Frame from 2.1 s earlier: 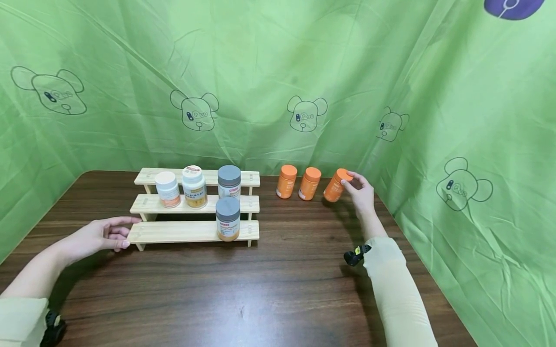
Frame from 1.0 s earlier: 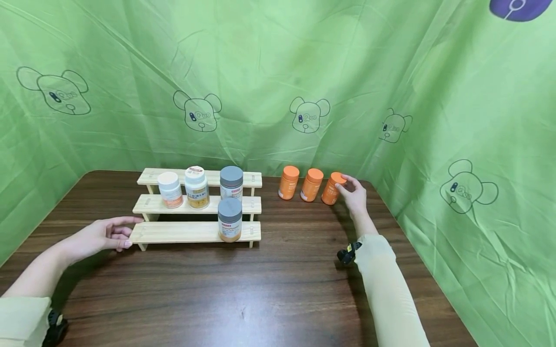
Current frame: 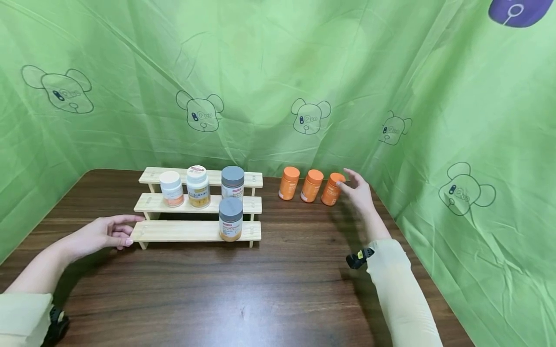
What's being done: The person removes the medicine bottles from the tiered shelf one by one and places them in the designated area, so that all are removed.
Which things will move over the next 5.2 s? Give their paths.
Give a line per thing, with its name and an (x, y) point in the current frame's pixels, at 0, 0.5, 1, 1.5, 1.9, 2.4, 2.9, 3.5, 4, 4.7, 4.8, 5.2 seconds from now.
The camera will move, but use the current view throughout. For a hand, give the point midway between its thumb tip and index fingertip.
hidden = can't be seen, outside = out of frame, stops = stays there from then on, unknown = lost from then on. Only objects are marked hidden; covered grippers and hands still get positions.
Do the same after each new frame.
gray-capped bottle: (233, 185) (233, 185) (233, 185) (233, 185) (233, 185) (233, 185) (233, 185) (232, 185) (234, 184) (252, 183) (256, 183) (270, 186)
right hand: (341, 175) (333, 173) (315, 176) (291, 180) (272, 181) (250, 180) (235, 176) (227, 175) (229, 172) (250, 168) (254, 169) (269, 171)

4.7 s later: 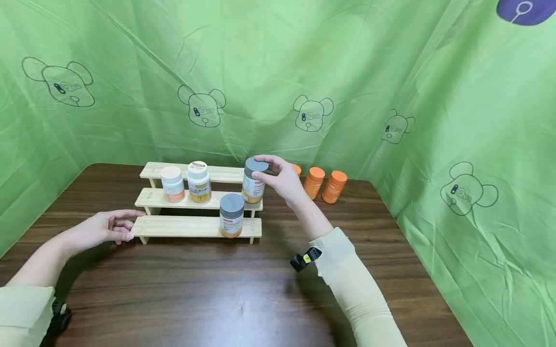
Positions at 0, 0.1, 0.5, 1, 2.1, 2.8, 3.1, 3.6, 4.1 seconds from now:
gray-capped bottle: (254, 180) (257, 180) (271, 183) (283, 189) (291, 199) stops
right hand: (252, 165) (256, 166) (270, 168) (282, 176) (291, 188) (292, 187) (295, 185) (294, 175) (283, 165)

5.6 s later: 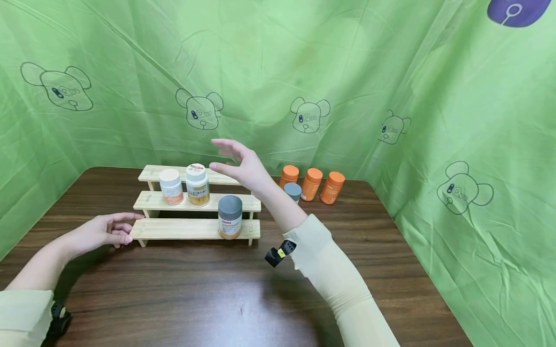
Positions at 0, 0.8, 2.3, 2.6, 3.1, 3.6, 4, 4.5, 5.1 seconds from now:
white bottle with yellow label: (197, 184) (197, 184) (198, 179) (203, 174) (212, 169) (231, 163) (248, 161) (271, 164) (297, 175)
right hand: (208, 152) (185, 163) (187, 163) (192, 158) (202, 151) (223, 144) (241, 143) (267, 146) (295, 160)

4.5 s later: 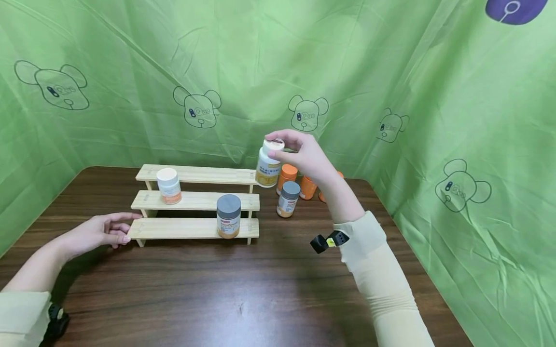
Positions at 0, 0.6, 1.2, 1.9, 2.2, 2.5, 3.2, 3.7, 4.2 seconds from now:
white bottle with yellow label: (269, 163) (295, 174) (310, 183) (313, 194) (311, 197) (311, 200) (311, 202) stops
right hand: (265, 145) (294, 158) (309, 168) (313, 181) (312, 185) (311, 190) (312, 191) (316, 185) (316, 178)

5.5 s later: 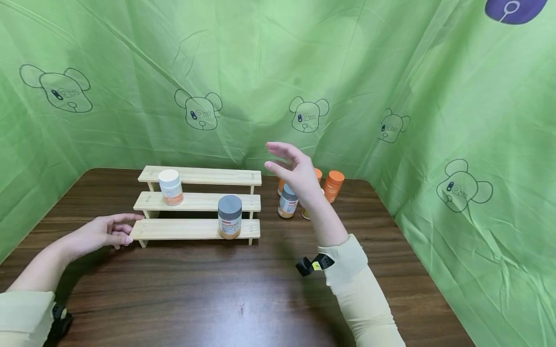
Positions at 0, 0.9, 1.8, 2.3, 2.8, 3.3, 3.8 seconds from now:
right hand: (265, 154) (211, 153) (162, 163) (157, 173) (160, 178) stops

